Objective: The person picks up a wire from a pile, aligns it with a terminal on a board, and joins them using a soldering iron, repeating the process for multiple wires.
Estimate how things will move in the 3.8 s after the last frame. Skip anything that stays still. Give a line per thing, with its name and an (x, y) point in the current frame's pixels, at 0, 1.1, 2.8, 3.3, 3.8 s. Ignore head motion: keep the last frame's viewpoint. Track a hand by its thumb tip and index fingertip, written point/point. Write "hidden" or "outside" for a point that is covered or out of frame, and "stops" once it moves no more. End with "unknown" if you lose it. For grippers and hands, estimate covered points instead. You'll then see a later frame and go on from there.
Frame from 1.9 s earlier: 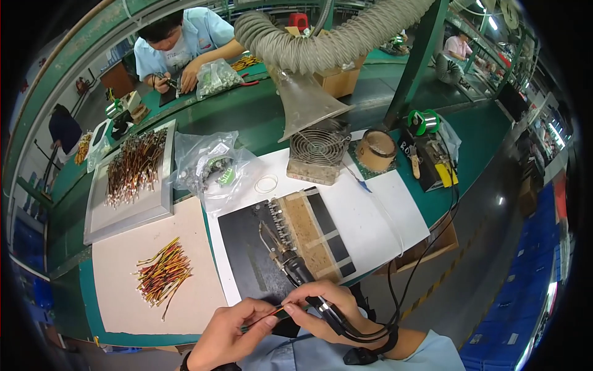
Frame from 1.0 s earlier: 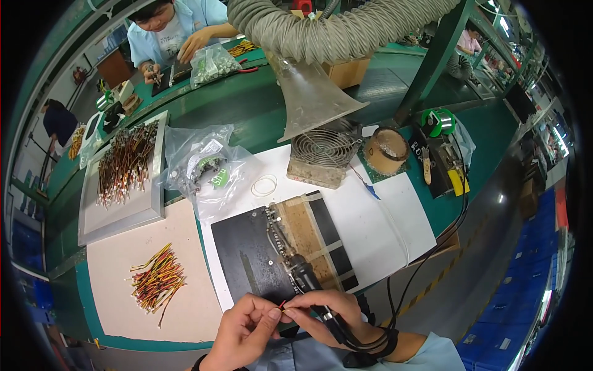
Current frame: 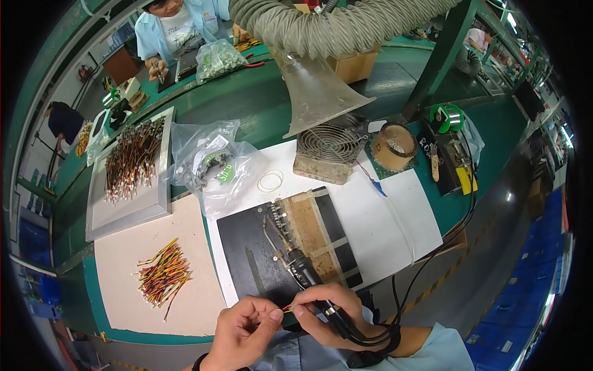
black soldering iron: (309, 277) (374, 226) (313, 243) (312, 243) (318, 241)
red, yellow and black wire: (284, 310) (258, 229) (270, 218) stops
left hand: (275, 313)/(278, 316) (253, 234)/(254, 238) (266, 220)/(263, 228) stops
right hand: (298, 312)/(303, 298) (376, 234)/(368, 217) (309, 275)/(318, 239) (310, 274)/(319, 238) (317, 274)/(326, 238)

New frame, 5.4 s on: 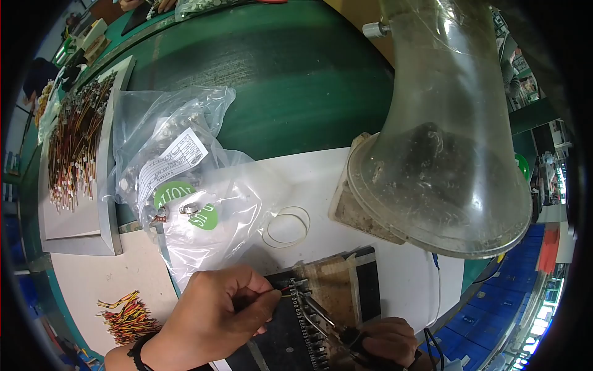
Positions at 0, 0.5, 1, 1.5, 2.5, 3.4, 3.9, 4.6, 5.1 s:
black soldering iron: (352, 339) (355, 340) (348, 341) (350, 339) (386, 327) outside outside outside outside
red, yellow and black wire: (284, 293) (285, 290) (286, 291) (268, 294) (230, 298) stops
right hand: outside/(364, 342) outside/(371, 343) outside/(357, 343) outside/(362, 343) (369, 336)/(383, 299) outside outside outside outside

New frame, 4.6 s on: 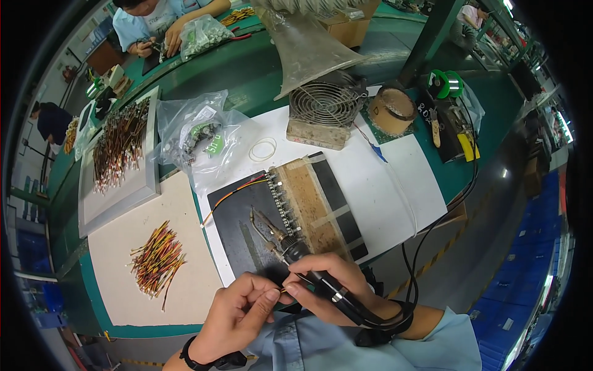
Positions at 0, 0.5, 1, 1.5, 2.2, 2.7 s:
black soldering iron: (309, 267) (308, 280) (309, 282) (312, 280) (308, 266) (344, 236)
red, yellow and black wire: (282, 291) (282, 304) (286, 304) (282, 298) (280, 291) (268, 239)
left hand: (274, 294)/(274, 294) (274, 305)/(274, 304) (280, 310)/(277, 305) (272, 305)/(270, 301) (273, 296)/(270, 296) (257, 243)/(257, 250)
right hand: (293, 292)/(296, 266) (296, 304)/(299, 280) (296, 302)/(296, 281) (295, 305)/(303, 280) (291, 294)/(301, 265) (321, 260)/(337, 224)

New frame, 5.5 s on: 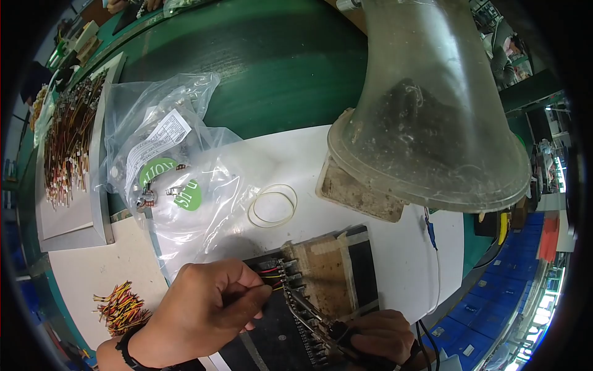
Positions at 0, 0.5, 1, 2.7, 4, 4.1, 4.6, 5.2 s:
black soldering iron: (341, 333) (341, 332) (350, 332) (351, 336) (388, 322) (383, 323) (388, 319) (388, 347)
red, yellow and black wire: (275, 286) (275, 286) (276, 287) (277, 285) (222, 293) stops
left hand: (266, 296)/(257, 300) (267, 295)/(258, 299) (267, 294)/(259, 299) (267, 295)/(258, 299) (143, 337)/(138, 334) (137, 334)/(133, 333) (129, 334)/(123, 331) (127, 355)/(124, 352)
right hand: outside/(358, 337) outside/(357, 338) outside/(366, 337) outside/(366, 339) (369, 327)/(382, 296) (368, 323)/(380, 295) (373, 318)/(386, 292) (368, 348)/(384, 328)

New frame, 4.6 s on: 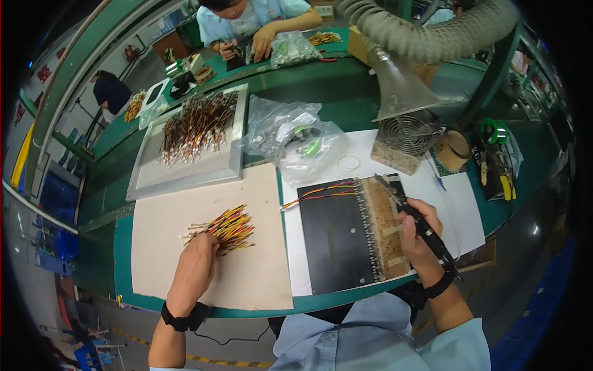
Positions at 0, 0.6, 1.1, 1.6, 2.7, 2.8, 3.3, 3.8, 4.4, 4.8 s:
black soldering iron: (418, 222) (419, 226) (390, 265) (396, 258) (392, 269) (385, 273) (385, 270) (379, 284) (378, 275) (384, 274)
red, yellow and black wire: hidden (204, 229) (345, 291) (367, 277) (357, 285) (358, 290) (356, 287) (354, 291) (350, 294) (354, 285)
left hand: (217, 249)/(216, 241) (221, 244)/(221, 239) (335, 299)/(333, 292) (358, 276)/(356, 280) (346, 293)/(347, 293) (347, 296)/(348, 295) (345, 292)/(347, 290) (345, 294)/(344, 294) (345, 299)/(342, 299) (342, 288)/(337, 288)
right hand: (407, 216)/(411, 200) (406, 224)/(411, 205) (367, 290)/(379, 267) (375, 282)/(388, 259) (371, 289)/(385, 273) (367, 293)/(378, 277) (364, 292)/(376, 276) (366, 297)/(373, 290) (358, 298)/(367, 281) (361, 293)/(374, 275)

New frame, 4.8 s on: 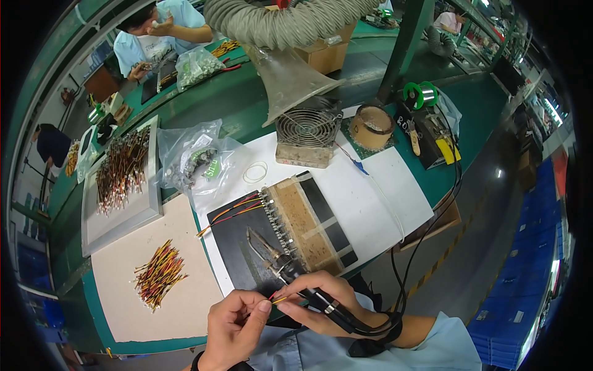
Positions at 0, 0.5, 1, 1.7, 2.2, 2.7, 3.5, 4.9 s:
black soldering iron: (304, 284) (295, 260) (326, 212) (311, 238) (308, 232) (308, 233) (313, 234) (314, 235)
red, yellow and black wire: (277, 300) (273, 283) (260, 217) (267, 223) (269, 224) (267, 221) stops
left hand: (266, 304)/(264, 304) (264, 291)/(261, 294) (254, 221)/(252, 228) (258, 229)/(256, 235) (260, 228)/(256, 235) (261, 224)/(258, 233) stops
right hand: (285, 306)/(292, 287) (283, 288)/(284, 265) (318, 237)/(323, 214) (316, 274)/(316, 231) (313, 266)/(313, 227) (313, 266)/(314, 227) (320, 265)/(323, 230) (321, 266)/(323, 231)

